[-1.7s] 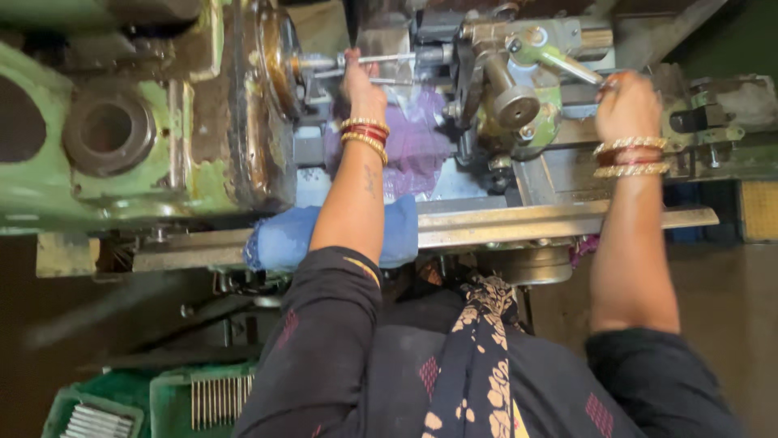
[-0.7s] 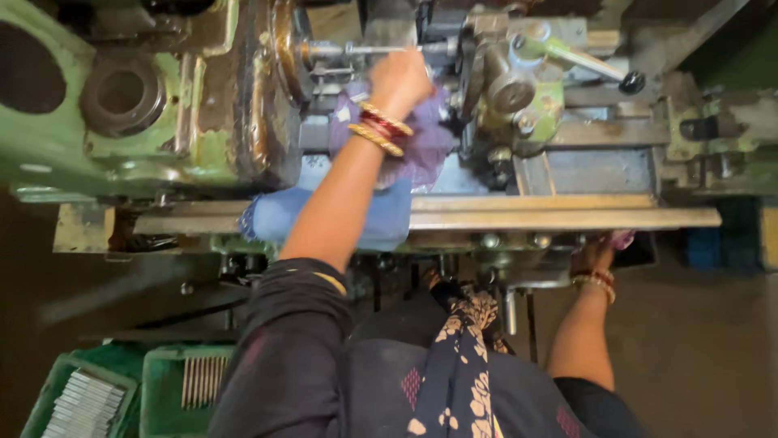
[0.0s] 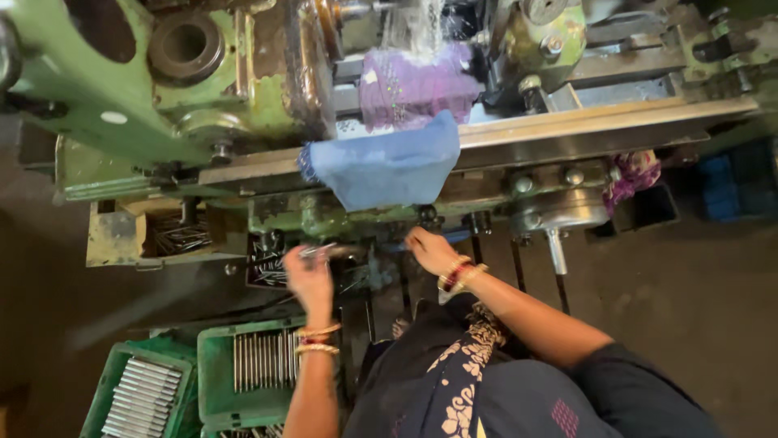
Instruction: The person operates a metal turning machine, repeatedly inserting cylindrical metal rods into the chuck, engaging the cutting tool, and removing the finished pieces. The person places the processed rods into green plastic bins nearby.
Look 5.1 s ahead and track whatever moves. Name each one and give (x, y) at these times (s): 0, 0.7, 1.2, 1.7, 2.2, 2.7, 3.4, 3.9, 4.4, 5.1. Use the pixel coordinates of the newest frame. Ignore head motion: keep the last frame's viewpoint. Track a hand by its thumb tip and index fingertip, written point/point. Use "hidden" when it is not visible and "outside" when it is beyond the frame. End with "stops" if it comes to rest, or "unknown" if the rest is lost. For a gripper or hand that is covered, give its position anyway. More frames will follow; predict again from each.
steel rod: (334, 252) (296, 280) (276, 351) hidden hidden hidden hidden hidden hidden hidden
steel rod: hidden hidden hidden hidden (229, 433) (205, 350) (323, 307) (271, 304) (281, 334) (271, 350)
ring-shaped metal lathe dog: (310, 254) (327, 266) (395, 212) (419, 200) (403, 214) (379, 229) (328, 263) (302, 293) (332, 334) (271, 346)
small metal hex key: (417, 243) (412, 236) (409, 230) (429, 208) (414, 221) (391, 244) (365, 289) (356, 303) (388, 282) (429, 257)
left hand: (320, 249)/(304, 248) (334, 264)/(322, 260) (283, 321)/(274, 324) (236, 384)/(229, 382) (248, 431)/(241, 433) (210, 346)/(212, 344) (325, 282)/(322, 258) (315, 298)/(307, 299) (337, 324)/(317, 341) (282, 320)/(272, 345)
right hand: (412, 240)/(411, 240) (342, 260)/(344, 267) (412, 214)/(413, 215) (434, 207)/(436, 212) (418, 217)/(420, 224) (396, 230)/(397, 237) (355, 263)/(353, 274) (327, 274)/(338, 292) (349, 295)/(358, 320) (423, 255)/(420, 261)

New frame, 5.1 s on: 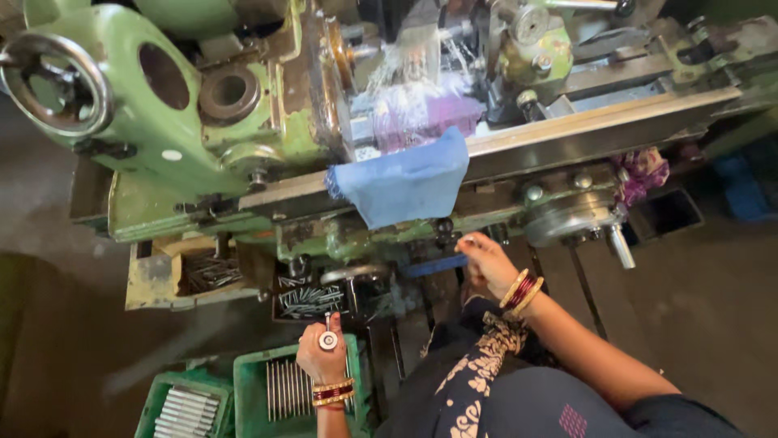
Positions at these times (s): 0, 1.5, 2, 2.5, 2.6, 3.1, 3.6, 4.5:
steel rod: (387, 46) (387, 46) (387, 46) (387, 46) (387, 46) (387, 46) (387, 46) (426, 41)
steel rod: (327, 343) (393, 230) (329, 289) (304, 325) (308, 314) (449, 162) (449, 65) (438, 48)
ring-shaped metal lathe dog: (327, 339) (389, 236) (329, 290) (306, 326) (310, 315) (444, 173) (420, 37) (416, 36)
green tailstock lever with black knob: (581, 4) (581, 4) (581, 4) (581, 4) (581, 4) (581, 4) (578, 25) (577, 18)
small metal hex key: (469, 245) (451, 214) (419, 240) (397, 265) (402, 260) (569, 127) (634, 19) (617, 31)
left hand: (335, 314)/(327, 338) (386, 229)/(377, 252) (341, 272)/(331, 295) (327, 306)/(315, 331) (331, 297)/(318, 322) (447, 186)/(420, 206) (425, 38)/(428, 44) (421, 47)/(421, 51)
right hand: (463, 243)/(461, 250) (441, 223)/(440, 226) (409, 250)/(411, 253) (389, 273)/(389, 277) (392, 268)/(393, 271) (555, 128)/(540, 113) (638, 22)/(633, 12) (620, 35)/(613, 25)

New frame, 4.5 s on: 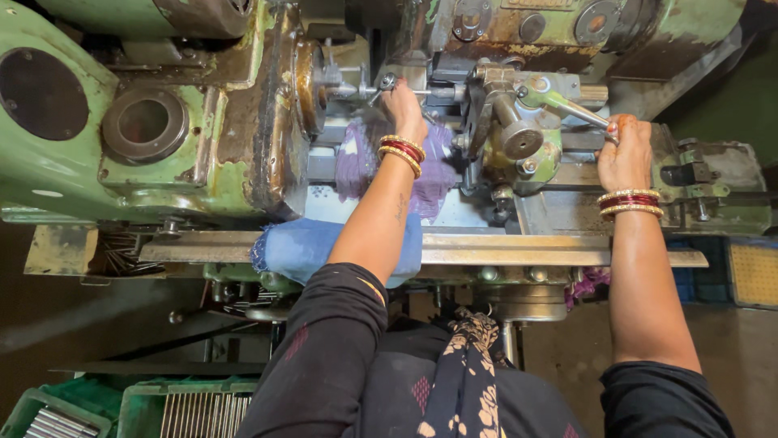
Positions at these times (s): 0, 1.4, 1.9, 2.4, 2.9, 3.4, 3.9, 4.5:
steel rod: (399, 91) (390, 123) (391, 115) (404, 111) (404, 117) (241, 217) (177, 396) outside
steel rod: (411, 105) (390, 109) (393, 99) (396, 92) (388, 88) (388, 88) hidden hidden
ring-shaped metal lathe dog: (363, 90) hidden hidden hidden hidden (254, 186) (205, 355) (193, 392)
ring-shaped metal lathe dog: (388, 83) (361, 98) (363, 93) (362, 90) (355, 89) (355, 89) hidden hidden
left hand: (401, 78)/(402, 80) (376, 86)/(387, 91) (369, 80)/(377, 86) (365, 76)/(376, 81) (425, 106)/(409, 106) (276, 203)/(245, 181) (228, 340)/(206, 338) (236, 363)/(203, 355)
right hand: (615, 137)/(610, 123) (613, 131)/(614, 124) (612, 122)/(610, 124) (604, 140)/(607, 120) (712, 268)/(708, 265) (511, 291)/(504, 276) (277, 348)/(271, 354) (244, 340)/(244, 348)

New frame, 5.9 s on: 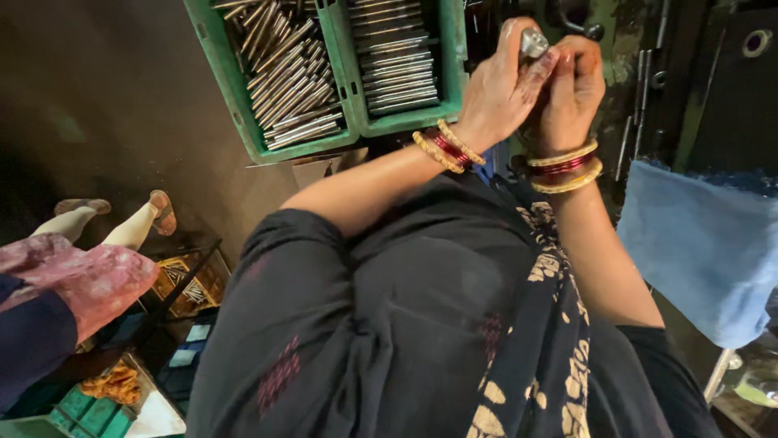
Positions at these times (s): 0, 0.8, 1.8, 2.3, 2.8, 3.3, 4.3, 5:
steel rod: hidden hidden (296, 54) (406, 3) (589, 34) (732, 95) (613, 86) (688, 171)
ring-shaped metal lathe dog: (532, 44) (681, 112) (662, 98) (593, 36) outside (698, 106) (617, 84) (691, 170)
small metal hex key: hidden (659, 138) (634, 147) (634, 94) (634, 14) (709, 114) outside outside
left hand: (554, 59)/(535, 30) (359, 44)/(363, 35) (300, 56)/(294, 53) outside (645, 5)/outside (717, 148)/(738, 133) (663, 78)/(615, 85) (728, 165)/(692, 166)
right hand: (567, 52)/(555, 65) (686, 133)/(668, 132) (669, 117)/(649, 121) (604, 60)/(588, 66) (650, 8)/(637, 14) (707, 101)/(669, 125) outside outside

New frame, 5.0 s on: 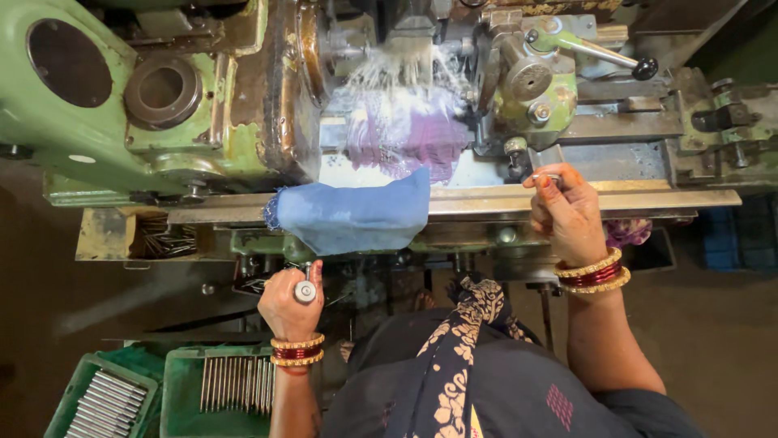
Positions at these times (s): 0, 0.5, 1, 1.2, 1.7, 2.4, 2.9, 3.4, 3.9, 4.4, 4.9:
steel rod: hidden (417, 48) (417, 48) (417, 48) (415, 42) (411, 41) (412, 45) (409, 52) (410, 79) (417, 67) (413, 65)
steel rod: (304, 293) (314, 292) (368, 108) (407, 75) (425, 72) (426, 66) (425, 69) (421, 71) (409, 73) (409, 56) (406, 52)
ring-shaped metal lathe dog: (305, 291) (313, 290) (368, 107) (389, 34) (399, 50) (400, 45) (397, 49) (393, 53) (380, 62) (378, 58) (371, 53)
green tailstock lever with black knob: (593, 51) (593, 51) (593, 51) (593, 51) (593, 42) (588, 44) (587, 47) (585, 53) (588, 47) (581, 50) (593, 35)
small metal hex key: (546, 178) (550, 177) (672, 42) (693, 23) (635, 64) (631, 66) (629, 70) (633, 69) (635, 66) hidden hidden
left hand: (319, 262)/(303, 289) (327, 260)/(310, 289) (411, 111)/(381, 128) (418, 26)/(417, 39) (414, 44)/(415, 47) (412, 37)/(416, 42) (411, 40)/(413, 45) (401, 40)/(406, 47) (388, 50)/(396, 59) (382, 45)/(391, 47) (390, 42)/(394, 46)
right hand: (543, 180)/(533, 186) (545, 177)/(536, 183) (659, 52)/(657, 47) (691, 30)/(693, 16) (637, 77)/(638, 57) (633, 79)/(631, 63) (632, 82)/(631, 64) (627, 74)/(624, 70) (634, 68)/(638, 63) (624, 82)/(629, 76) (777, 98)/(775, 84)

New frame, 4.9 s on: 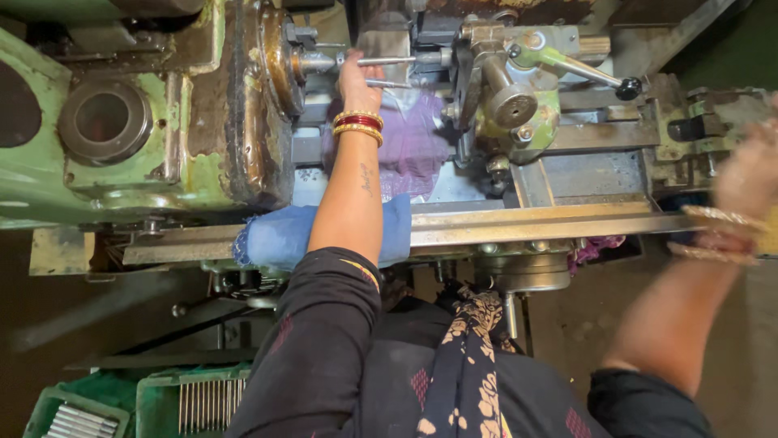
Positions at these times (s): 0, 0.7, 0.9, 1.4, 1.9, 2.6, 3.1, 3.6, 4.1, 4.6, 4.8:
steel rod: (383, 84) (202, 165) (89, 341) (158, 386) outside (259, 401) hidden hidden hidden hidden hidden
steel rod: hidden hidden hidden hidden hidden hidden outside outside (179, 393) (98, 424) (111, 425)
ring-shaped metal lathe dog: hidden (219, 134) (39, 330) (193, 350) (148, 402) (265, 306) (274, 292) (237, 308) (136, 381) (104, 418) (143, 409)
small metal hex key: hidden hidden (432, 278) (237, 320) (272, 301) (319, 276) (330, 265) (293, 269) (239, 351) (225, 366) (219, 372)
left hand: (360, 51)/(365, 55) (251, 152)/(205, 122) (64, 316)/(52, 311) (204, 344)/(179, 340) (184, 375)/(170, 368) (285, 373)/(272, 367) outside outside (171, 379)/(157, 356) (138, 392)/(126, 401) (162, 389)/(147, 405)
right hand: (754, 126)/(752, 110) (548, 254)/(551, 247) (431, 285)/(428, 276) (227, 306)/(232, 312) (194, 365)/(203, 372) (319, 272)/(325, 273) (328, 259)/(335, 261) (290, 266)/(297, 269) (211, 331)/(221, 348) (176, 347)/(188, 358) (198, 356)/(209, 371)

